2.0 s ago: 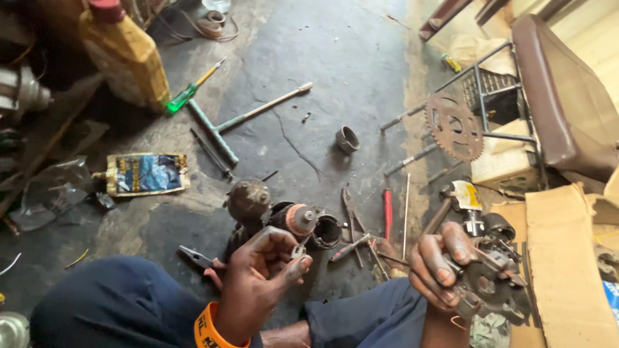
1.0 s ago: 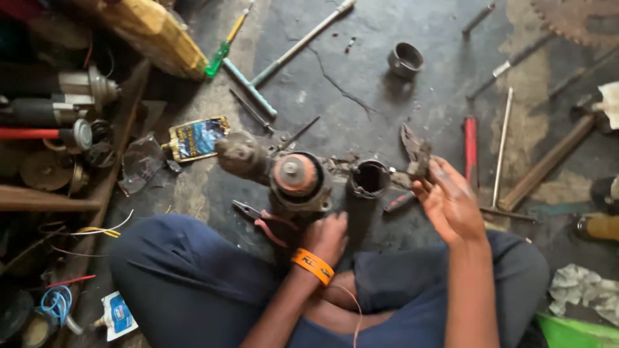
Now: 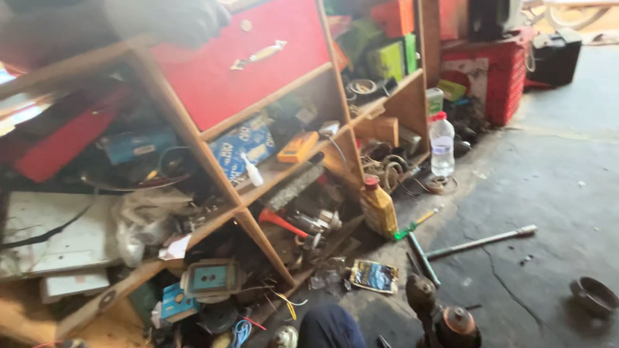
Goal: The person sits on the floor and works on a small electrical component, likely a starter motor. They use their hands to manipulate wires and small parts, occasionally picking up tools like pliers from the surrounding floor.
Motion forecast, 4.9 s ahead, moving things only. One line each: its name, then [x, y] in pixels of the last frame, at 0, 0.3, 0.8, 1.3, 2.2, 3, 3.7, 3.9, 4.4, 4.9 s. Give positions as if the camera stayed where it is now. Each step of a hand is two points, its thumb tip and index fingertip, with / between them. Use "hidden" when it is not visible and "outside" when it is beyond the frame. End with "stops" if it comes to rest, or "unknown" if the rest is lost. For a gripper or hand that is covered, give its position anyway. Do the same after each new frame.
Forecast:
left hand: outside/[480, 331] outside outside outside outside outside outside stops

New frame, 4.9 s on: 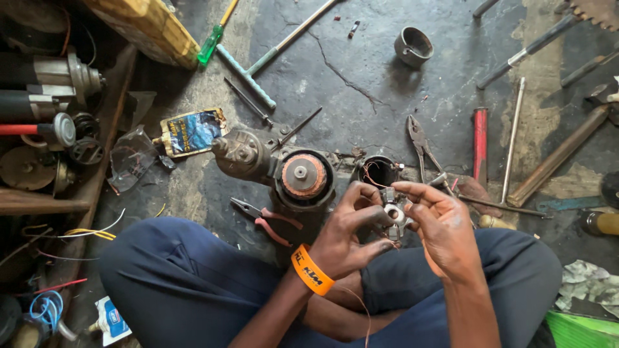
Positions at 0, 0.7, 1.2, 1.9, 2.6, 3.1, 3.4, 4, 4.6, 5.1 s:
left hand: [390, 247]/[392, 221] [393, 239]/[391, 222] [386, 224]/[382, 206] [392, 230]/[386, 214] [395, 232]/[388, 214] [393, 234]/[386, 219] stops
right hand: [406, 206]/[397, 187] [391, 201]/[383, 188] [396, 228]/[396, 213] [408, 221]/[404, 236] [408, 236]/[410, 225] [404, 233]/[412, 237] [407, 223]/[409, 246] [402, 242]/[403, 229] [408, 237]/[401, 238] [401, 237]/[405, 236]

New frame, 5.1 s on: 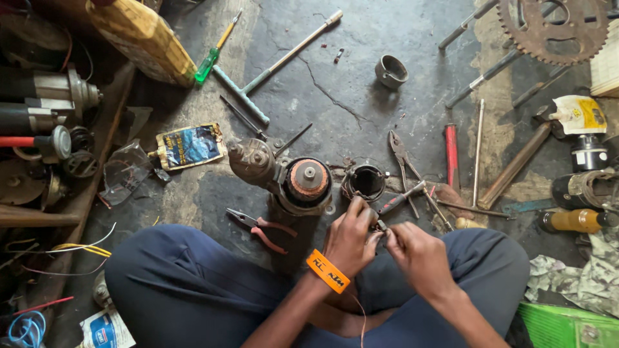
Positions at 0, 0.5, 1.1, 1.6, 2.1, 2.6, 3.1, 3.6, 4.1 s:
left hand: [379, 233]/[374, 220] [378, 234]/[372, 220] [382, 237]/[380, 222] [378, 234]/[374, 219] [382, 237]/[379, 221] [378, 235]/[374, 221] [379, 237]/[376, 223] [386, 240]/[386, 226] [384, 240]/[381, 225]
right hand: [390, 237]/[394, 236] [394, 244]/[394, 224] [396, 238]/[391, 243] [394, 246]/[393, 229] [403, 234]/[398, 247] [391, 242]/[394, 239] [397, 246]/[398, 231] [402, 235]/[398, 251] [401, 252]/[402, 235]

